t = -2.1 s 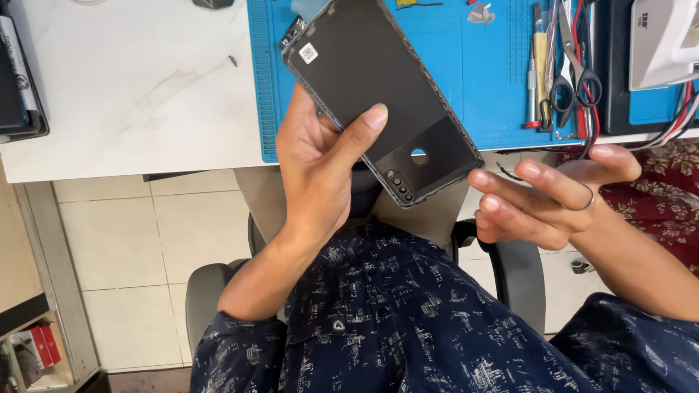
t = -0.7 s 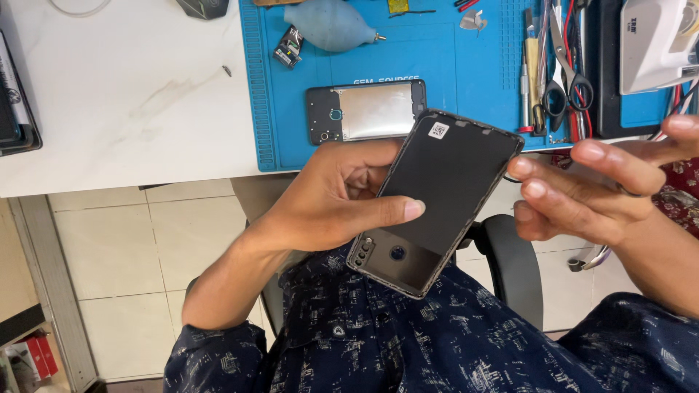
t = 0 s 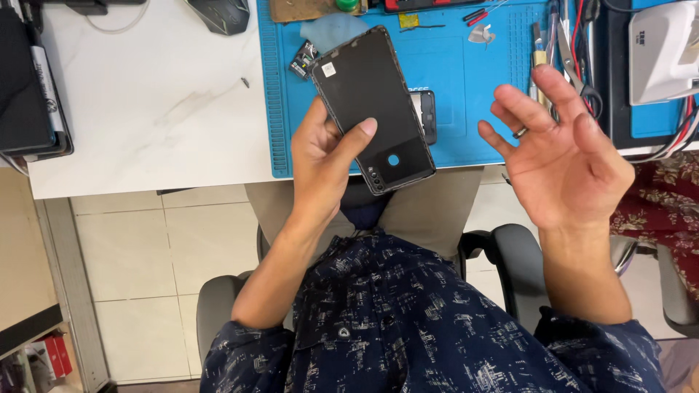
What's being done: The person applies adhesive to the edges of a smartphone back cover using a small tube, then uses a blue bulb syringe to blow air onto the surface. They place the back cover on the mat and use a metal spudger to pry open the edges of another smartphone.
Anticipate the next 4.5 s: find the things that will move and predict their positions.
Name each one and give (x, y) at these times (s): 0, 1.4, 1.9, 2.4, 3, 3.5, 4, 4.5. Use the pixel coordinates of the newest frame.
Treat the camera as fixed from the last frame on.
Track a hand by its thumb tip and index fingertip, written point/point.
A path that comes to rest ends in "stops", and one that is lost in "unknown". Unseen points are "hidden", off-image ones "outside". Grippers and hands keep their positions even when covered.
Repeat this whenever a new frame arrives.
black phone back cover: (372, 110) (322, 126) (381, 205) (380, 190) (478, 74) (441, 89) (425, 110) (422, 112)
smartphone with exposed battery: (422, 117) (422, 117) (422, 117) (422, 117) (422, 117) (422, 117) (376, 125) (376, 127)
left hand: (372, 129)/(361, 93) (329, 162)/(285, 117) (388, 228)/(396, 216) (391, 231)/(404, 211) (344, 165)/(322, 79) (352, 168)/(322, 91) (353, 166)/(319, 93) (334, 167)/(314, 134)
right hand: (584, 128)/(543, 78) (468, 164)/(459, 171) (432, 272)/(426, 213) (414, 245)/(416, 205) (477, 153)/(498, 115) (495, 112)/(456, 98) (473, 134)/(456, 126) (431, 223)/(435, 191)

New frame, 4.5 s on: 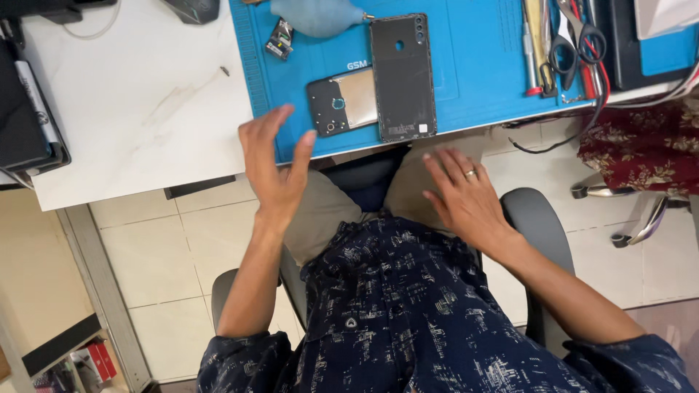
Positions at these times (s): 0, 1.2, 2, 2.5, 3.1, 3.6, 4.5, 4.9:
white tissue sheet: hidden hidden (428, 213) (338, 205) (306, 87) hidden hidden hidden
small white tissue wad: hidden hidden hidden hidden (365, 65) (388, 26) hidden hidden
left hand: (316, 146)/(290, 115) (375, 111)/(382, 124) (436, 210)/(442, 166) (356, 190)/(340, 156) (273, 88)/(295, 75) unknown
right hand: (429, 197)/(430, 163) (518, 100)/(520, 95) (476, 197)/(469, 195) (365, 184)/(363, 176) (358, 75)/(360, 78) (384, 30)/(382, 32) (541, 13)/(540, 2) (570, 26)/(562, 8)

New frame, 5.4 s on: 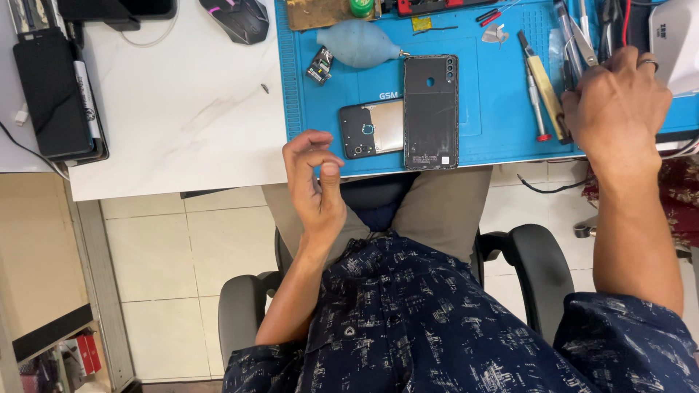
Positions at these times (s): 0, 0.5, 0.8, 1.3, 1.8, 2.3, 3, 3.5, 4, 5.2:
black phone back cover: (430, 112) (430, 112) (430, 112) (430, 112) (430, 112) (438, 112) (480, 103) stops
small white tissue wad: hidden hidden (409, 170) (401, 177) (470, 104) (491, 94) (483, 88) (483, 88) (481, 87) (416, 150)
black curved tweezers: hidden hidden (558, 111) (429, 177) (497, 115) (502, 132) (565, 106) (525, 97) (522, 97) (452, 153)
black-handled scissors: (587, 52) (584, 49) (574, 78) stops
yellow utility knife: (545, 90) (526, 85) stops
silver screwdriver with red cap: (535, 105) (515, 105) stops
left hand: (328, 171)/(342, 170) (387, 181)/(395, 178) (397, 171)/(417, 184) (382, 176)/(403, 193) (386, 170)/(381, 141) (425, 161)/(392, 122) (377, 174)/(346, 106) (381, 169)/(349, 101) (426, 160)/(421, 122) (415, 156)/(413, 154)
right hand: (572, 101)/(595, 90) (573, 89)/(584, 82) (552, 119)/(540, 102) (442, 188)/(439, 171) (491, 131)/(491, 127) (506, 128)/(505, 125) (563, 113)/(567, 109) (518, 104)/(521, 94) (516, 100)/(517, 95) (451, 165)/(447, 152)

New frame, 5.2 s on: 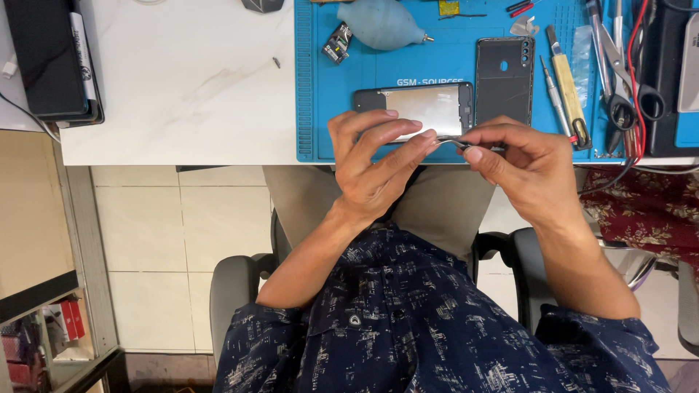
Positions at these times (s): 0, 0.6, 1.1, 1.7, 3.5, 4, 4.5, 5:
smartphone with exposed battery: (414, 111) (414, 111) (414, 113) (398, 145) hidden hidden hidden (463, 176)
small white tissue wad: (436, 139) (436, 143) (477, 129) hidden (698, 84) outside outside (450, 188)
black curved tweezers: (472, 145) (471, 149) (507, 139) (562, 131) (641, 121) (649, 130) (660, 140) (503, 201)
left hand: (435, 144)/(435, 142) (436, 148)/(434, 144) (378, 159)/(362, 78) (346, 117)/(406, 55) (521, 323)/(576, 311) (549, 227)/(585, 217) (546, 232)/(565, 215) (392, 157)/(485, 76)
right hand: (469, 158)/(466, 143) (464, 160)/(464, 148) (504, 148)/(505, 141) (566, 135)/(569, 127) (656, 131)/(670, 126) (659, 142)/(675, 137) (684, 147)/(698, 143) (510, 210)/(527, 203)

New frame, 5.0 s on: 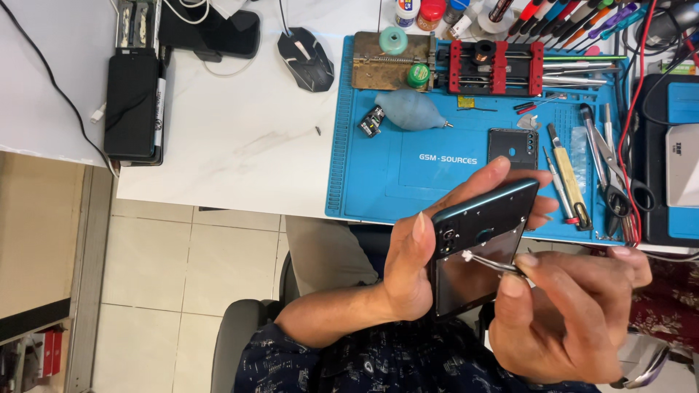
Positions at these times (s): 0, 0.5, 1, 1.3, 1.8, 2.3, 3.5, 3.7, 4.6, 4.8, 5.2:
smartphone with exposed battery: (481, 247) (482, 249) (482, 256) (483, 260) (486, 262) (483, 261) (484, 258) (483, 258) (487, 262) stops
small white tissue wad: (467, 255) (456, 244) (455, 253) (459, 257) (457, 261) (464, 270) (460, 260) (456, 262) (456, 268) (455, 269) (461, 271)
black curved tweezers: (513, 271) (500, 261) (500, 270) (503, 273) (502, 278) (509, 285) (495, 286) (491, 288) (492, 292) (492, 292) (499, 293)
left hand: (425, 227)/(500, 172) (427, 232)/(504, 176) (427, 243)/(507, 184) (430, 249)/(507, 187) (431, 251)/(510, 192) (428, 251)/(507, 190) (431, 253)/(505, 190) (431, 254)/(506, 191) (435, 257)/(510, 194) stops
right hand: (520, 279)/(534, 275) (503, 270)/(520, 260) (504, 277)/(520, 269) (506, 282)/(521, 273) (509, 286)/(523, 277) (515, 295)/(534, 291) (506, 299)/(515, 293) (505, 300)/(513, 293) (507, 303)/(516, 298) (506, 303)/(515, 297) (511, 301)/(523, 299)

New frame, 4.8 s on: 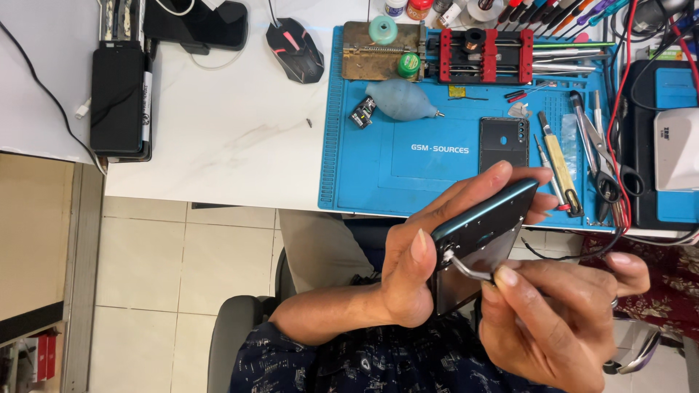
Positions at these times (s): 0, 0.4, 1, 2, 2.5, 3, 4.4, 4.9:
smartphone with exposed battery: (479, 245) (482, 247) (483, 251) (484, 251) (485, 261) (491, 326) (483, 272) (485, 273)
small white tissue wad: (449, 255) (455, 257) (456, 260) (456, 255) (568, 320) hidden (454, 265) (455, 267)
black curved tweezers: (486, 277) (493, 278) (496, 277) (495, 275) (598, 326) hidden (503, 274) (504, 277)
left hand: (427, 241)/(503, 178) (428, 242)/(503, 180) (424, 245)/(505, 185) (426, 245)/(507, 186) (426, 257)/(507, 193) (430, 290)/(532, 248) (420, 240)/(504, 185) (421, 245)/(506, 188)
right hand: (500, 288)/(509, 282) (505, 286)/(517, 284) (507, 287)/(516, 279) (504, 283)/(515, 274) (611, 339)/(608, 329) (688, 300)/(668, 284) (509, 282)/(526, 271) (511, 285)/(525, 273)

